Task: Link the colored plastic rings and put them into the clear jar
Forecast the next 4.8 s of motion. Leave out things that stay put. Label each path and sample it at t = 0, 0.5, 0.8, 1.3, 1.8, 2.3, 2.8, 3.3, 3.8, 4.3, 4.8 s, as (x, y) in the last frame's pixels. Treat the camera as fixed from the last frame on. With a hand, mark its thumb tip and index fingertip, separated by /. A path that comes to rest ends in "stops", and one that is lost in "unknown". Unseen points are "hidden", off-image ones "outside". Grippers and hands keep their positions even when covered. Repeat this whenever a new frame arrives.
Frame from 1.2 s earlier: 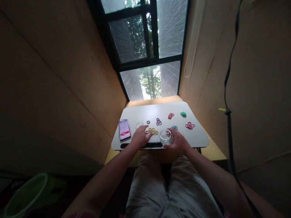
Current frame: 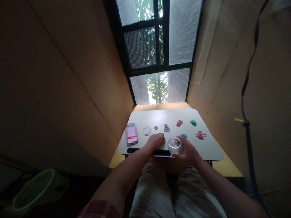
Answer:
bunch of yellow plastic rings: (163, 140) (158, 133) (164, 133) (173, 135) (173, 137) (174, 137) (173, 136) hidden hidden hidden (176, 136)
left hand: (164, 139)/(163, 138) (160, 130)/(160, 135) (165, 127)/(165, 132) (176, 136)/(173, 138) (174, 138)/(174, 140) (176, 137)/(173, 141) (175, 136)/(173, 140) (177, 136)/(173, 141) (178, 129)/(172, 137) (174, 132)/(173, 138) (178, 137)/(173, 141)

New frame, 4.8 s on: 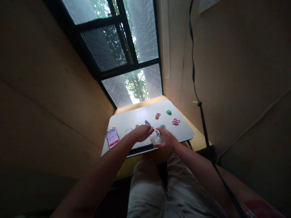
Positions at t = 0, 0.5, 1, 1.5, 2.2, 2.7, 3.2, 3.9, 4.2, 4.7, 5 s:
left hand: (154, 129)/(152, 135) (153, 132)/(152, 135) (154, 129)/(152, 132) (150, 129)/(150, 134) (152, 133)/(151, 135) (150, 132)/(151, 130) (150, 129)/(153, 126) (153, 124)/(155, 125) (149, 131)/(155, 129) (151, 131)/(151, 132) (154, 133)/(154, 135)

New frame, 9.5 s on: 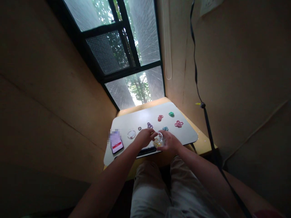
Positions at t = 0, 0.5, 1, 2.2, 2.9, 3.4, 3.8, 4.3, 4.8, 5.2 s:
clear plastic jar: (159, 140) (159, 140) (159, 140) (160, 140) (159, 141) (159, 140) (159, 141) (159, 140) (159, 141) (166, 139)
bunch of yellow plastic rings: (154, 136) (155, 136) hidden hidden (157, 143) (157, 143) (157, 143) (157, 143) (157, 143) (164, 141)
left hand: (157, 133)/(156, 137) (157, 132)/(159, 133) (152, 129)/(156, 131) (154, 137)/(161, 135) (156, 133)/(159, 132) (157, 133)/(158, 133) (156, 130)/(158, 131) (153, 127)/(157, 127) (155, 131)/(157, 127) (151, 136)/(150, 131)
right hand: (158, 149)/(158, 132) (158, 149)/(158, 132) (158, 149)/(158, 132) (158, 149)/(158, 132) (158, 149)/(158, 132) (158, 149)/(158, 132) (158, 149)/(158, 132) (158, 149)/(158, 132) (158, 149)/(159, 132) (164, 148)/(167, 130)

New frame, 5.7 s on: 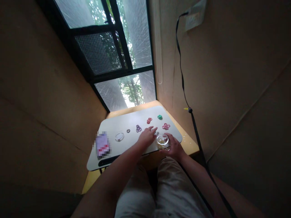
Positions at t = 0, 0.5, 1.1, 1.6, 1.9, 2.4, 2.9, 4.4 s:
clear plastic jar: (163, 142) (162, 142) (146, 139) stops
bunch of yellow plastic rings: (161, 145) (161, 144) (144, 142) stops
bunch of blue plastic rings: (156, 133) (145, 132) (131, 129) (138, 133) (139, 133) (139, 132) (138, 134) (139, 135)
left hand: (155, 136)/(157, 129) (151, 135)/(154, 135) (135, 129)/(135, 128) (143, 132)/(142, 132) (141, 134)/(143, 132) stops
right hand: (160, 150)/(164, 134) (160, 150)/(164, 135) (143, 147)/(147, 132) stops

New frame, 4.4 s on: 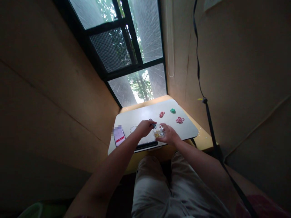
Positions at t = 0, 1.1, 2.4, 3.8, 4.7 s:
bunch of blue plastic rings: (154, 126) (155, 125) (156, 125) (161, 135) (160, 134)

